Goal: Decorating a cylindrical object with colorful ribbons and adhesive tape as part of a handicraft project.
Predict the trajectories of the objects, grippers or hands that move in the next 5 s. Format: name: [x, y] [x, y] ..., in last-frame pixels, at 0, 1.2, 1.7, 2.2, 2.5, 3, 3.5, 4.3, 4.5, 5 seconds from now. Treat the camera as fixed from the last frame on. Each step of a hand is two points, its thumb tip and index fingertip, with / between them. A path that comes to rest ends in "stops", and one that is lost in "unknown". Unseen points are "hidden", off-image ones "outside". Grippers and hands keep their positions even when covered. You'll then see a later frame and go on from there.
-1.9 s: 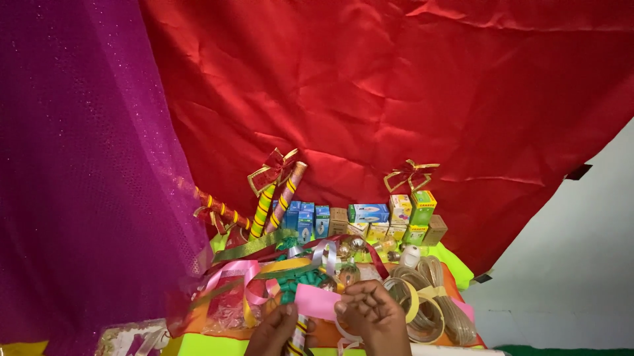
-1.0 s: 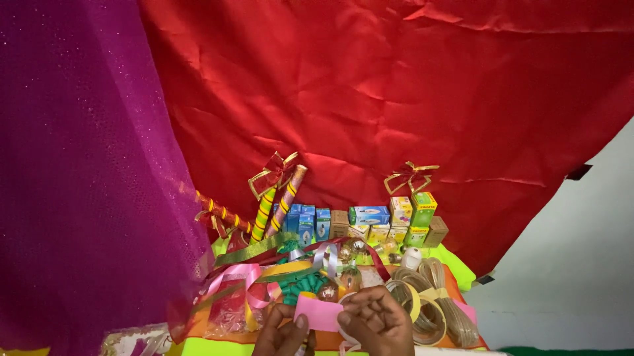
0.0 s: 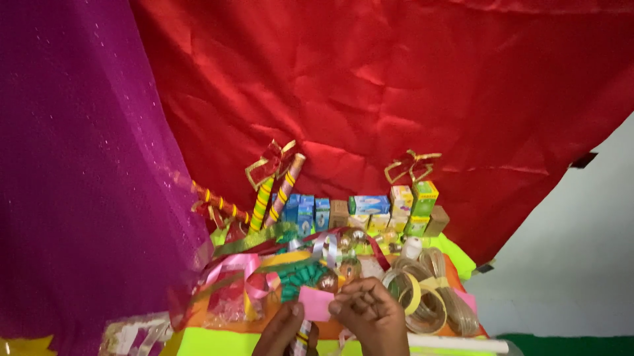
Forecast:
left hand: [301, 305]/[309, 320] [300, 304]/[316, 306] [306, 304]/[321, 312] unknown
right hand: [331, 304]/[346, 296] [321, 306]/[333, 299] [322, 308]/[333, 298] [320, 305]/[325, 301] [324, 308]/[317, 303] [321, 310]/[325, 300] [323, 310]/[329, 301] [325, 308]/[321, 309] [319, 315]/[313, 313] [319, 311]/[312, 307]

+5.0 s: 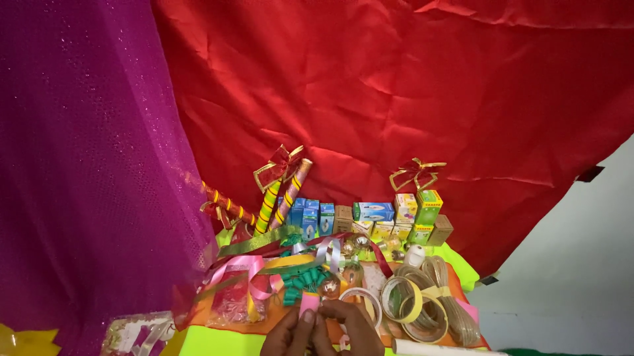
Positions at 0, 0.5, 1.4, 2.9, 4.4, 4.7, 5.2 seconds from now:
left hand: [311, 312]/[322, 309] [313, 310]/[328, 315] [311, 310]/[327, 318] [311, 309]/[329, 323] [308, 309]/[322, 309] [309, 310]/[321, 311] [322, 323]/[330, 319]
right hand: [321, 312]/[314, 308] [319, 313]/[320, 310] [322, 309]/[322, 314] [324, 315]/[325, 312] [319, 316]/[318, 318] [316, 318]/[324, 311] [327, 330]/[341, 319]

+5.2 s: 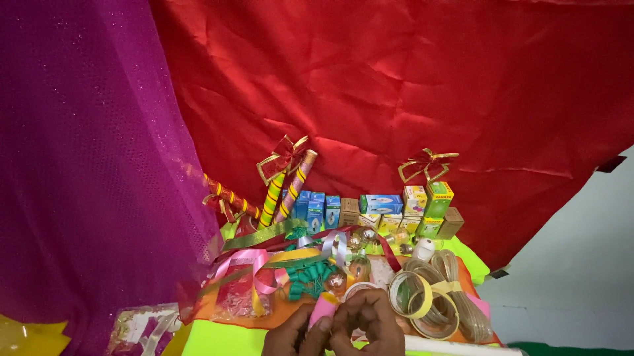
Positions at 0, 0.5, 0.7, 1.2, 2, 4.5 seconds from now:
striped ribbon-wrapped tube: [309, 344] [313, 345] [314, 346] [322, 346] [276, 333] [282, 330]
pink paper strip: [322, 311] [327, 310] [330, 312] [331, 314] [281, 277] [290, 282]
left hand: [329, 319]/[337, 315] [332, 316]/[338, 330] [334, 319]/[339, 334] [330, 314]/[341, 336] [272, 281]/[298, 282] [283, 287]/[310, 289]
right hand: [334, 326]/[348, 315] [334, 319]/[350, 316] [344, 324]/[352, 318] [366, 316]/[355, 299] [346, 325]/[348, 332] [326, 324]/[330, 325]

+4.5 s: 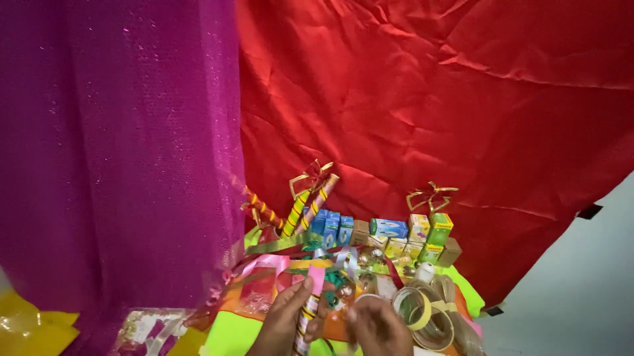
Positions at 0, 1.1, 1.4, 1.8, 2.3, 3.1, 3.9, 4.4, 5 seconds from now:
striped ribbon-wrapped tube: [307, 316] [323, 324] [323, 325] [329, 326] [330, 329] [328, 337] [316, 321] [313, 320] [338, 338]
pink paper strip: [316, 278] [329, 293] [328, 293] [329, 295] [329, 294] [333, 303] [323, 288] [322, 286] [347, 307]
left hand: [311, 280]/[332, 286] [321, 289]/[334, 298] [324, 291]/[336, 306] [332, 308]/[321, 292] [330, 299]/[338, 301] [331, 312]/[333, 326] [318, 285]/[332, 296] [316, 282]/[333, 293] [345, 312]/[352, 322]
right hand: [347, 311]/[350, 314] [337, 291]/[334, 302] [335, 291]/[333, 302] [335, 295]/[336, 303] [335, 296]/[338, 299] [340, 307]/[344, 319] [409, 291]/[406, 295] [415, 294]/[416, 294] [347, 319]/[345, 309]

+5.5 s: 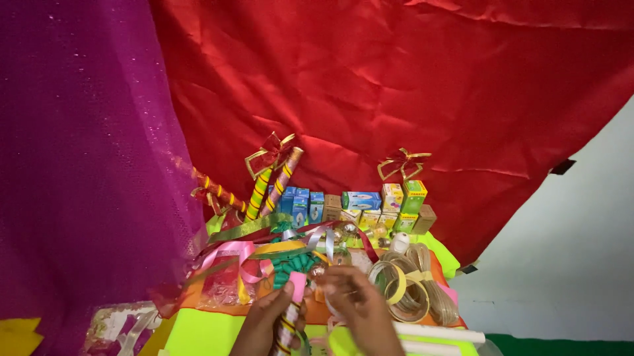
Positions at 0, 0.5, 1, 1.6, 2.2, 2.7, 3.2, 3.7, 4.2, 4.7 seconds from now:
striped ribbon-wrapped tube: [288, 322] [280, 318] [289, 319] [279, 314] [283, 315] [278, 312] [281, 317] [287, 318] stops
pink paper strip: [297, 286] [287, 279] [299, 285] [286, 276] [290, 278] [285, 276] [289, 276] [298, 283] stops
white tape roll: [346, 302] [340, 293] [330, 277] [305, 284] [304, 285] [305, 289] [311, 286] [312, 284] stops
left hand: [293, 284]/[311, 293] [282, 277]/[298, 284] [297, 286]/[313, 286] [284, 276]/[299, 277] [288, 281]/[302, 285] [284, 278]/[294, 275] [288, 281]/[294, 285] [299, 288]/[308, 284] stops
right hand: [326, 285]/[323, 277] [341, 314]/[342, 303] [333, 294]/[333, 289] [317, 301]/[315, 289] [317, 304]/[309, 302] [315, 303]/[309, 295] [312, 293]/[315, 291] [314, 287]/[313, 282] [316, 286]/[314, 286] [315, 289]/[313, 293]

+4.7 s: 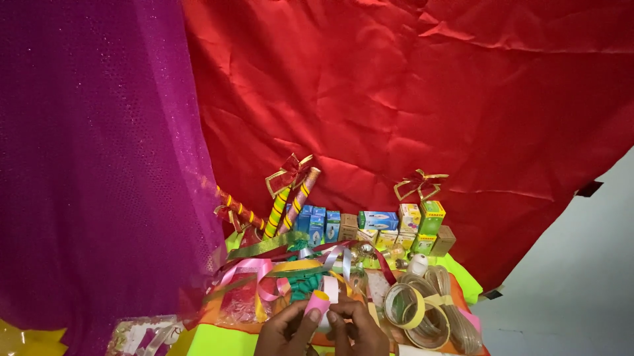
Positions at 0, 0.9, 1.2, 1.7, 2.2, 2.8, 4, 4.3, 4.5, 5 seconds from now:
striped ribbon-wrapped tube: [305, 338] [307, 344] [308, 346] [299, 336] [310, 347] [314, 349] [285, 340] stops
pink paper strip: [317, 306] [321, 313] [325, 315] [308, 299] [325, 317] [328, 319] [295, 289] stops
white tape roll: [329, 303] [338, 320] [343, 316] [340, 308] [343, 315] [343, 311] [316, 297] stops
cream utility knife: hidden hidden hidden hidden hidden hidden [378, 334] [374, 330] [385, 322] [394, 315]
left hand: [318, 308]/[328, 309] [322, 314]/[331, 323] [326, 317]/[332, 324] [306, 302]/[312, 308] [325, 320]/[330, 322] [327, 324]/[332, 313] [292, 294]/[301, 298] [291, 295]/[299, 292] stops
right hand: [331, 310]/[329, 314] [357, 298]/[350, 302] [357, 297]/[358, 299] [346, 306]/[353, 293] [351, 303]/[360, 292] [345, 308]/[355, 294] [393, 343]/[388, 336] [367, 342]/[385, 337] [367, 312]/[387, 343] [394, 329]/[380, 314]

